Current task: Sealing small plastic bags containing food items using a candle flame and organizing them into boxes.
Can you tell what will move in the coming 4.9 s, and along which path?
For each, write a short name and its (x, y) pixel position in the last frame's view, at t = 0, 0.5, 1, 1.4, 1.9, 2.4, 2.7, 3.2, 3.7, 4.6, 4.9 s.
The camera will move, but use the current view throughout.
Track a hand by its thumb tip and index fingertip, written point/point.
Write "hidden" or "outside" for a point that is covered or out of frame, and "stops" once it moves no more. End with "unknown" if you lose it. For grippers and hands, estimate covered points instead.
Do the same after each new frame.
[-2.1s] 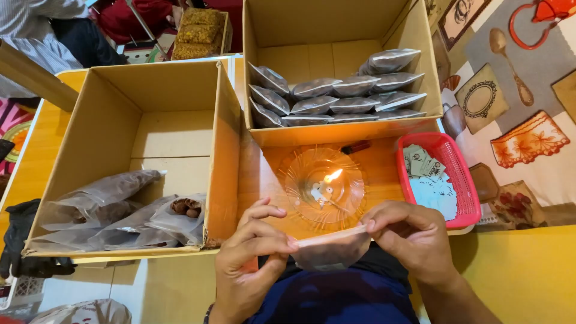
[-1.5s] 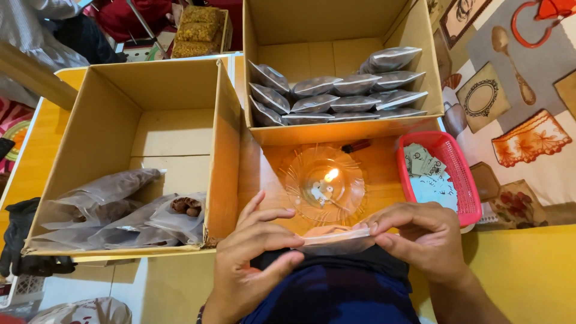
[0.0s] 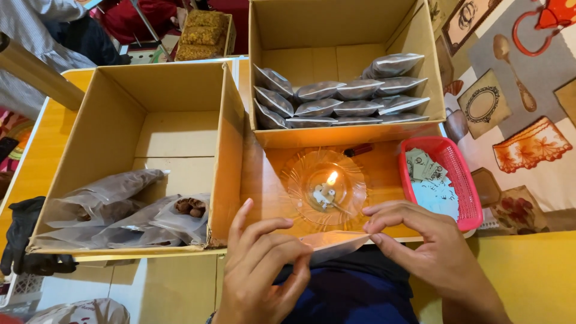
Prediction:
left hand: (304, 245)/(306, 255) (320, 245)/(323, 245) (319, 243)/(317, 246) (323, 237)/(323, 235) (303, 234)/(305, 234) (299, 236)/(300, 233) (295, 232)/(302, 231) (294, 238)/(302, 249) (301, 238)/(299, 236) (299, 240)/(297, 247) (302, 232)/(306, 239)
right hand: (374, 238)/(370, 234) (332, 247)/(329, 238) (330, 246)/(330, 228) (335, 239)/(338, 233) (352, 229)/(356, 224) (367, 226)/(367, 225) (375, 226)/(375, 223) (381, 234)/(376, 232) (374, 244)/(370, 233) (375, 227)/(370, 223) (374, 226)/(371, 223)

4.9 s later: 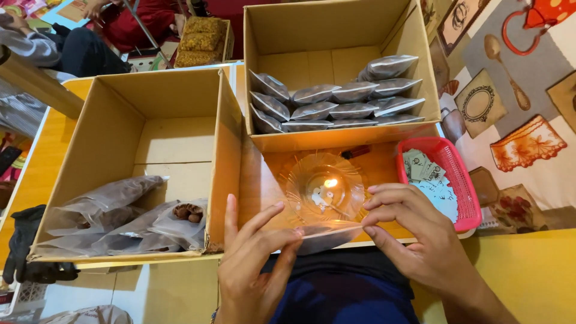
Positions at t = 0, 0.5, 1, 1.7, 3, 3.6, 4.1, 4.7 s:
small clear plastic bag of brown snacks with label: (327, 240) (320, 246) (314, 246) (314, 242) (330, 247) (330, 243) (328, 239) (322, 237)
left hand: (295, 235)/(300, 241) (311, 236)/(308, 245) (307, 238)/(310, 238) (286, 233)/(291, 237) (289, 244)/(298, 248) (299, 251)/(300, 241) (293, 235)/(292, 227) (287, 238)/(291, 239)
right hand: (368, 227)/(365, 224) (323, 242)/(319, 229) (316, 242)/(317, 235) (342, 228)/(344, 225) (376, 241)/(373, 235) (374, 230)/(365, 229) (364, 232)/(363, 222) (356, 231)/(357, 233)

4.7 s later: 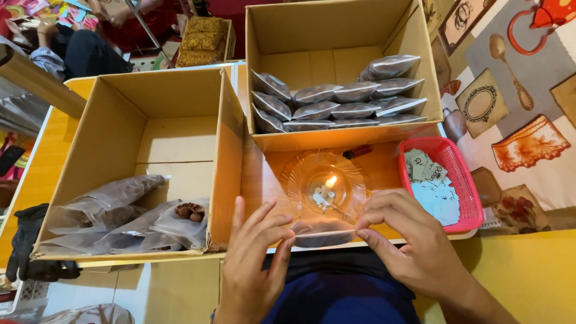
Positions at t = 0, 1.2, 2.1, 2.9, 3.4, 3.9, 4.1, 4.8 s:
small clear plastic bag of brown snacks with label: (324, 237) (314, 245) (313, 248) (319, 248) (324, 243) (328, 248) stops
left hand: (288, 237)/(292, 238) (305, 238)/(307, 242) (298, 240)/(298, 242) (293, 243)/(296, 240) (289, 244)/(294, 236) (289, 246)/(295, 242) (287, 245)/(294, 243) (286, 246)/(298, 248)
right hand: (358, 230)/(359, 232) (320, 239)/(323, 236) (332, 235)/(335, 231) (350, 232)/(348, 229) (361, 230)/(361, 221) (368, 234)/(367, 225) (370, 235)/(368, 229) (373, 235)/(369, 237)

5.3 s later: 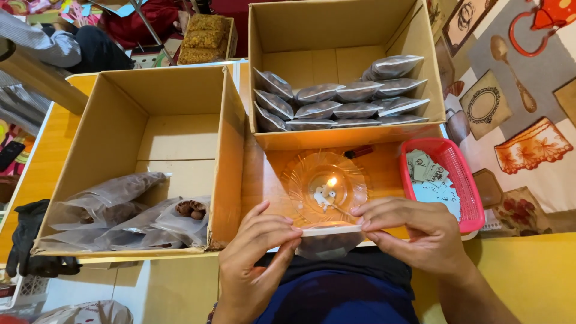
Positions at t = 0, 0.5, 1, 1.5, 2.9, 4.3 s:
small clear plastic bag of brown snacks with label: (329, 243) (328, 238) (330, 239) (327, 235) (320, 246) (316, 249)
left hand: (298, 238)/(299, 236) (296, 232)/(296, 232) (301, 237)/(298, 234) (297, 234)/(293, 239) (306, 239)/(303, 237) (312, 243)/(310, 242)
right hand: (366, 235)/(363, 230) (361, 231)/(357, 218) (360, 233)/(361, 226) (358, 224)/(363, 219) (331, 245)/(329, 227) (315, 241)/(318, 234)

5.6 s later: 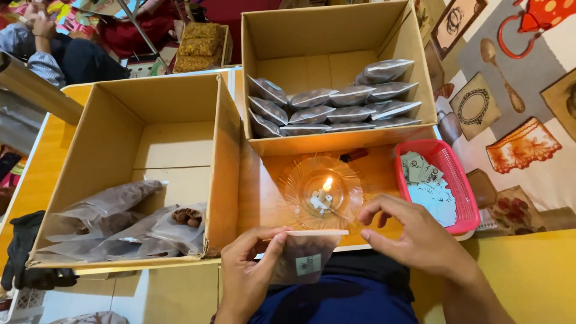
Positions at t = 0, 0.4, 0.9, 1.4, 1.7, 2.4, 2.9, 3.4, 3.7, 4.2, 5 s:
small clear plastic bag of brown snacks with label: (305, 256) (309, 255) (316, 257) (321, 260) (334, 256) (342, 241) (353, 232) (350, 238) (348, 241) (364, 227) (353, 221)
left hand: (283, 236)/(288, 232) (290, 237)/(294, 232) (296, 237)/(301, 233) (302, 238)/(306, 236) (308, 236)/(311, 235) (315, 220)/(319, 221) (320, 224)/(323, 230) (319, 227)/(322, 230) (320, 226)/(322, 229) (330, 226)/(333, 232) (316, 217)/(318, 229)
right hand: (363, 233)/(363, 225) (340, 233)/(338, 231) (354, 220)/(362, 218) (350, 232)/(354, 235) (356, 218)/(358, 219) (365, 209)/(361, 210) (361, 195)/(360, 198) (363, 204)/(360, 205) (366, 211)/(364, 208) (358, 188)/(356, 190) (347, 184)/(344, 186)

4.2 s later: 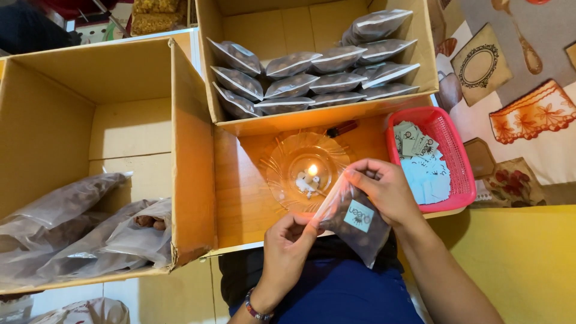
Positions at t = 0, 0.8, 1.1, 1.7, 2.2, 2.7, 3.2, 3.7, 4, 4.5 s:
small clear plastic bag of brown snacks with label: (355, 218) (342, 211) (342, 206) (338, 204) (337, 210) (341, 196) (346, 190) (337, 204) (334, 210) (339, 218)
left hand: (317, 221)/(320, 226) (300, 210)/(303, 222) (305, 211)/(308, 219) (301, 211)/(303, 221) (298, 217)/(298, 227) (304, 198)/(306, 203) (308, 187)/(310, 194) (297, 206)/(301, 216) (294, 214)/(298, 226) (299, 229)/(300, 231)
right hand: (346, 173)/(345, 175) (335, 169)/(331, 171) (331, 165)/(330, 170) (326, 164)/(326, 168) (324, 168)/(323, 173) (334, 153)/(329, 154) (341, 145)/(336, 144) (328, 160)/(328, 168) (326, 166)/(324, 173) (330, 178)/(330, 180)

